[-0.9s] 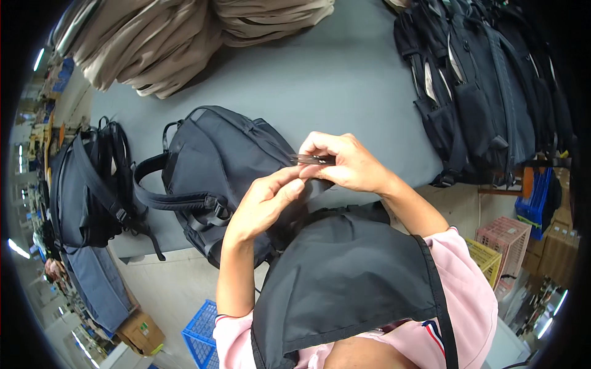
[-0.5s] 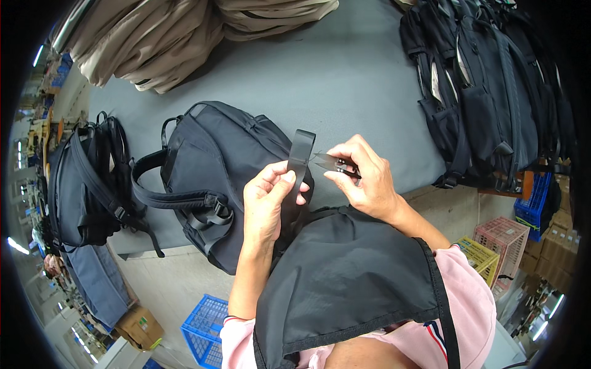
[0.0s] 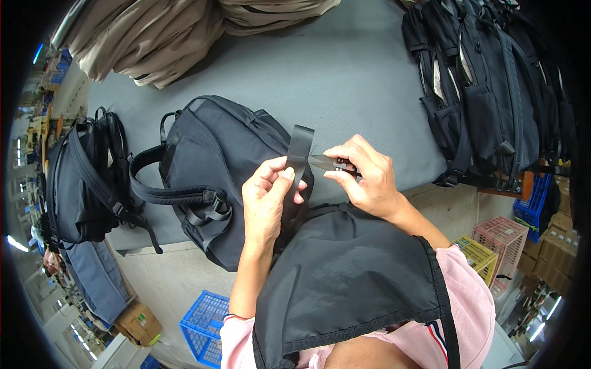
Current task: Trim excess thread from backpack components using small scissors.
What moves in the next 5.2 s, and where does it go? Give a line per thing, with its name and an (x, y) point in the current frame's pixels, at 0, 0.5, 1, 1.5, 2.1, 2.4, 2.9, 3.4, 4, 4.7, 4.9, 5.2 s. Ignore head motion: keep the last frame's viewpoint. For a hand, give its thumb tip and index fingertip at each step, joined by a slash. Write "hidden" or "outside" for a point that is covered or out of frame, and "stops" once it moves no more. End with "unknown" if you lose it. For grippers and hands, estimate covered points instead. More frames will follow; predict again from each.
small black thread snips: (333, 164) (335, 170) (331, 132) (329, 142) (324, 165) (322, 168) (343, 162) (306, 156) (299, 139) (331, 164) (324, 170) (332, 175)
left hand: (291, 169)/(295, 161) (292, 171)/(298, 166) (304, 173)/(298, 149) (291, 167)/(300, 160) (301, 173)/(305, 169) (301, 178)/(312, 176) (205, 187)/(182, 176) (294, 174)/(277, 179) (282, 170)/(286, 155) (301, 147)/(296, 146) stops
right hand: (328, 172)/(332, 157) (329, 178)/(331, 162) (313, 156)/(313, 135) (318, 150)/(324, 134) (326, 172)/(326, 156) (328, 173)/(328, 159) (333, 172)/(338, 157) (296, 163)/(301, 161) (291, 154)/(295, 155) (324, 173)/(324, 153) (326, 178)/(323, 161) (331, 181)/(330, 167)

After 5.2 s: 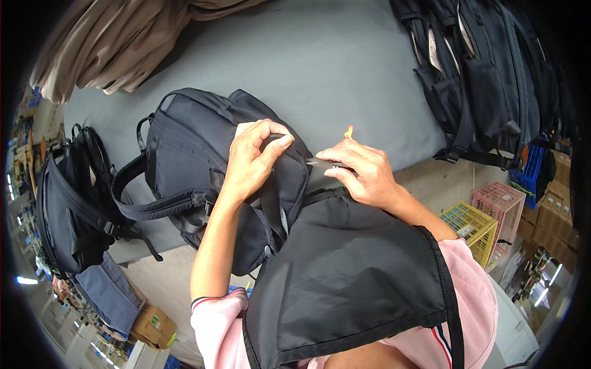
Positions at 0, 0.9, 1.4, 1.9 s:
black backpack: (225, 173) (203, 178) (200, 184) (202, 194)
small black thread snips: (329, 164) (252, 137) (214, 179) outside
left hand: (289, 140)/(284, 137) (265, 190)/(258, 171) (139, 220)/(138, 206) (95, 209)/(96, 188)
right hand: (328, 170)/(325, 156) (252, 141)/(253, 138) (217, 196)/(212, 178) (217, 2)/(198, 8)

